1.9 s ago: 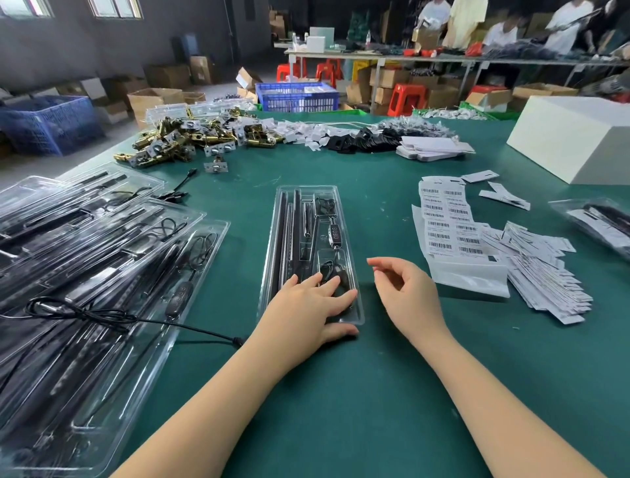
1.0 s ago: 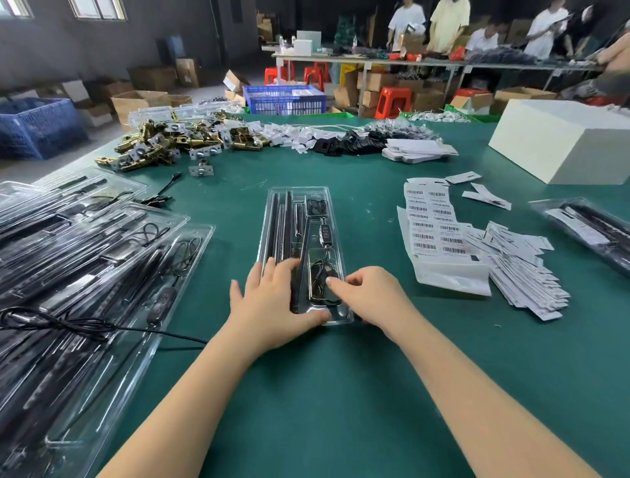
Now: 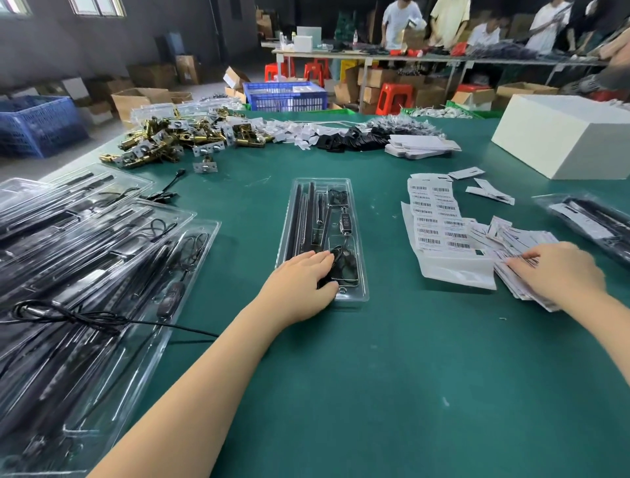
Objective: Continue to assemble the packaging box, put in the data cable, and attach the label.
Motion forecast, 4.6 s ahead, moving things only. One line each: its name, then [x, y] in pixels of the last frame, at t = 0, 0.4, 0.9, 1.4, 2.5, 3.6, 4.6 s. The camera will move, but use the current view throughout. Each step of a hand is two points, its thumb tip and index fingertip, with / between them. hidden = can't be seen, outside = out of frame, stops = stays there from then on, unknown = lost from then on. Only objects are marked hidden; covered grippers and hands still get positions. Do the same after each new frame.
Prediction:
small white folded instruction card: hidden [517, 258] [461, 226] [388, 241] [371, 272] [365, 266] [364, 259]
left hand: [335, 279]/[337, 250] [334, 275]/[332, 266] [340, 276]/[342, 261] [378, 299]/[342, 273] [362, 281]/[340, 281] stops
right hand: [507, 259]/[521, 263] [516, 268]/[525, 264] [469, 234]/[482, 242] [398, 241]/[388, 237] [364, 266]/[361, 257] [361, 261]/[358, 256] [365, 250]/[361, 245]

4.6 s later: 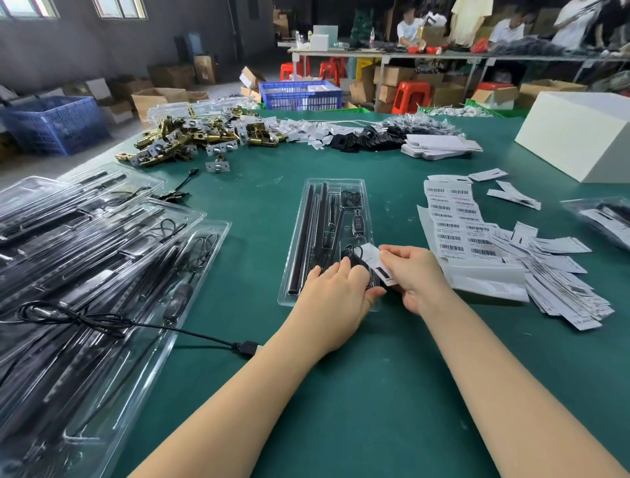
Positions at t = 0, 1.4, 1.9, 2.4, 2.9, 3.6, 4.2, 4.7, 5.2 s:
small white folded instruction card: [377, 264] [362, 259] [354, 257] stops
left hand: [374, 286]/[353, 290] [366, 270]/[352, 282] [369, 275]/[354, 285] [370, 277]/[353, 285] [389, 306]/[359, 280] [373, 301]/[357, 275] [382, 299]/[359, 282] [380, 295]/[358, 282] [362, 287]/[355, 287]
right hand: [378, 255]/[375, 250] [366, 262]/[370, 237] [366, 248]/[351, 244] [366, 244]/[356, 239] [383, 259]/[374, 240] [373, 262]/[375, 251] [368, 261]/[360, 256] [362, 265]/[357, 259] [363, 263]/[372, 275]

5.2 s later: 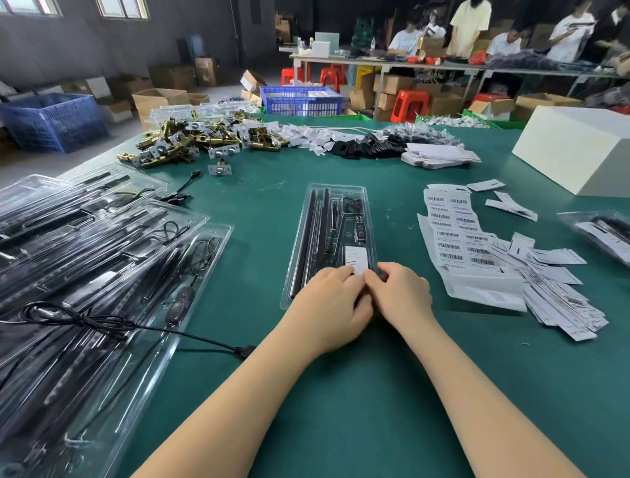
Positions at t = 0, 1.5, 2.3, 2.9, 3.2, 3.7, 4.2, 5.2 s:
clear plastic tray with black rods and cable: [334, 242] [318, 200] [285, 218] [290, 193] [288, 178] [283, 187] [279, 215] [293, 223]
small white folded instruction card: [357, 263] [357, 242] [323, 237] [338, 229] [344, 226] [339, 223] [324, 231] [334, 238]
left hand: [365, 294]/[357, 293] [335, 269]/[320, 255] [310, 261]/[299, 253] [322, 257]/[306, 245] [327, 255]/[305, 243] [323, 253]/[306, 242] [314, 259]/[297, 253] [321, 265]/[304, 258]
right hand: [365, 269]/[373, 281] [365, 260]/[375, 244] [360, 275]/[353, 255] [350, 276]/[351, 271] [351, 275]/[357, 268] [352, 268]/[356, 264] [360, 261]/[366, 244] [361, 264]/[368, 257]

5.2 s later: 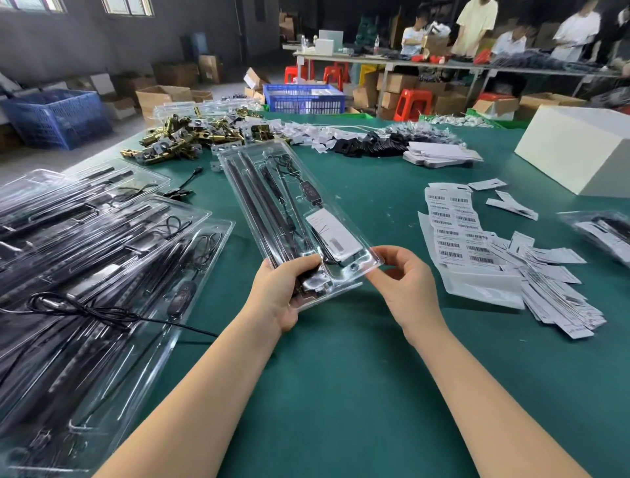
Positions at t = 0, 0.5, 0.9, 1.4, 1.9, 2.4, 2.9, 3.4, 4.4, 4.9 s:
clear plastic tray with black rods and cable: [293, 219] [313, 227] [320, 225] [323, 228] [325, 230] [319, 229] [319, 227] [319, 228] [326, 227] [327, 231]
small white folded instruction card: [334, 235] [347, 246] [351, 252] [351, 253] [353, 254] [350, 254] [350, 251] [352, 251] [354, 257] [354, 257]
left hand: [321, 261]/[305, 254] [329, 273]/[319, 264] [332, 275]/[321, 262] [336, 276]/[321, 266] [333, 277]/[319, 267] [332, 277]/[325, 264] [333, 274]/[321, 266] [332, 275]/[320, 266] [334, 279]/[321, 264] [335, 281]/[325, 268]
right hand: [360, 260]/[368, 254] [350, 276]/[356, 271] [349, 290]/[355, 284] [347, 291]/[353, 274] [349, 282]/[347, 273] [355, 283]/[366, 267] [358, 281]/[368, 254] [353, 274]/[352, 254] [352, 293]/[352, 270] [350, 291]/[353, 266]

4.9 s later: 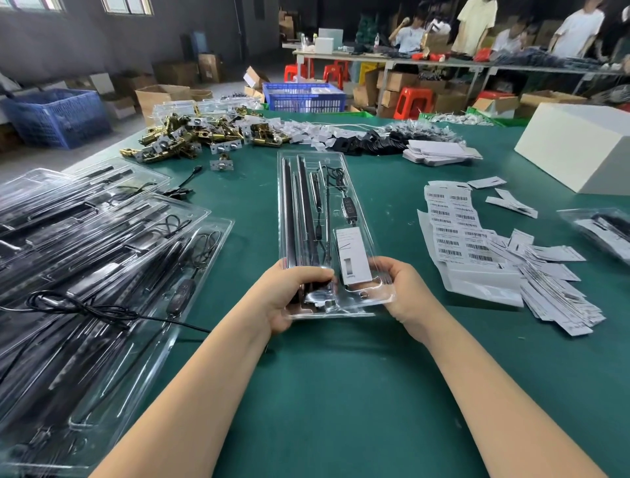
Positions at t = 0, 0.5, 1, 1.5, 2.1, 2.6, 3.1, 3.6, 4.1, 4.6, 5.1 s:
clear plastic tray with black rods and cable: [326, 229] [325, 231] [327, 227] [328, 225] [317, 217] [310, 221] [291, 197] [280, 199] [281, 188] [285, 196] [329, 232]
small white folded instruction card: [353, 255] [352, 254] [354, 252] [351, 251] [345, 243] [341, 243] [331, 227] [331, 224] [337, 221] [333, 219] [356, 256]
left hand: [334, 279]/[324, 266] [333, 279]/[324, 267] [336, 279]/[326, 268] [339, 283]/[330, 271] [330, 274]/[322, 266] [328, 271]/[322, 264] [324, 256]/[309, 245] [330, 253]/[304, 246] [336, 254]/[307, 243] [329, 251]/[308, 244] [330, 271]/[333, 269]
right hand: [349, 289]/[352, 265] [345, 285]/[348, 266] [346, 284]/[346, 265] [340, 280]/[341, 265] [370, 250]/[363, 240] [359, 254]/[353, 256] [342, 270]/[334, 271] [348, 266]/[355, 262] [354, 267]/[360, 262] [351, 260]/[355, 258] [365, 260]/[359, 268]

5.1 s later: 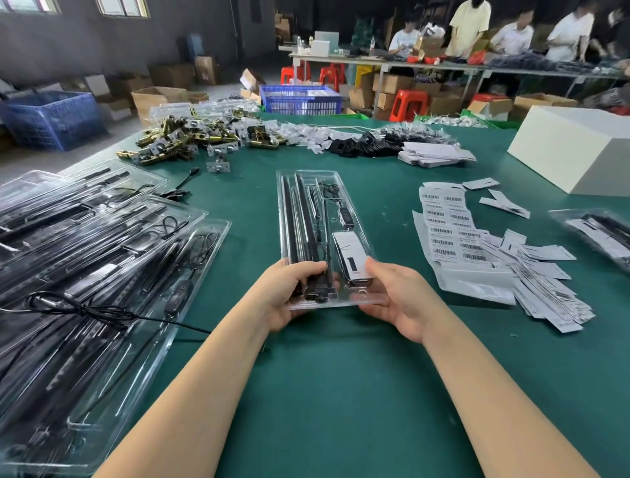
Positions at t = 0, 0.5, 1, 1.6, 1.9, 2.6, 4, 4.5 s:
clear plastic tray with black rods and cable: [325, 233] [335, 231] [366, 155] [320, 245] [323, 242] [325, 244] [334, 237] [336, 240]
small white folded instruction card: [352, 256] [364, 257] [399, 212] [368, 256] [371, 260] [375, 262] hidden hidden
barcode label sheet: [456, 240] [456, 240] [456, 240] [456, 240] [456, 240] [453, 239] [452, 237] [447, 227]
left hand: [326, 271]/[329, 269] [321, 259]/[328, 260] [311, 242]/[307, 229] [284, 241]/[285, 247] [310, 253]/[313, 250] [272, 259]/[264, 229] [270, 249]/[267, 231] [272, 251]/[268, 233]
right hand: [361, 260]/[355, 268] [370, 261]/[365, 261] [417, 223]/[424, 201] [386, 276]/[369, 252] [424, 284]/[388, 253] [423, 288]/[447, 265] [464, 264]/[472, 259] [484, 271]/[471, 240]

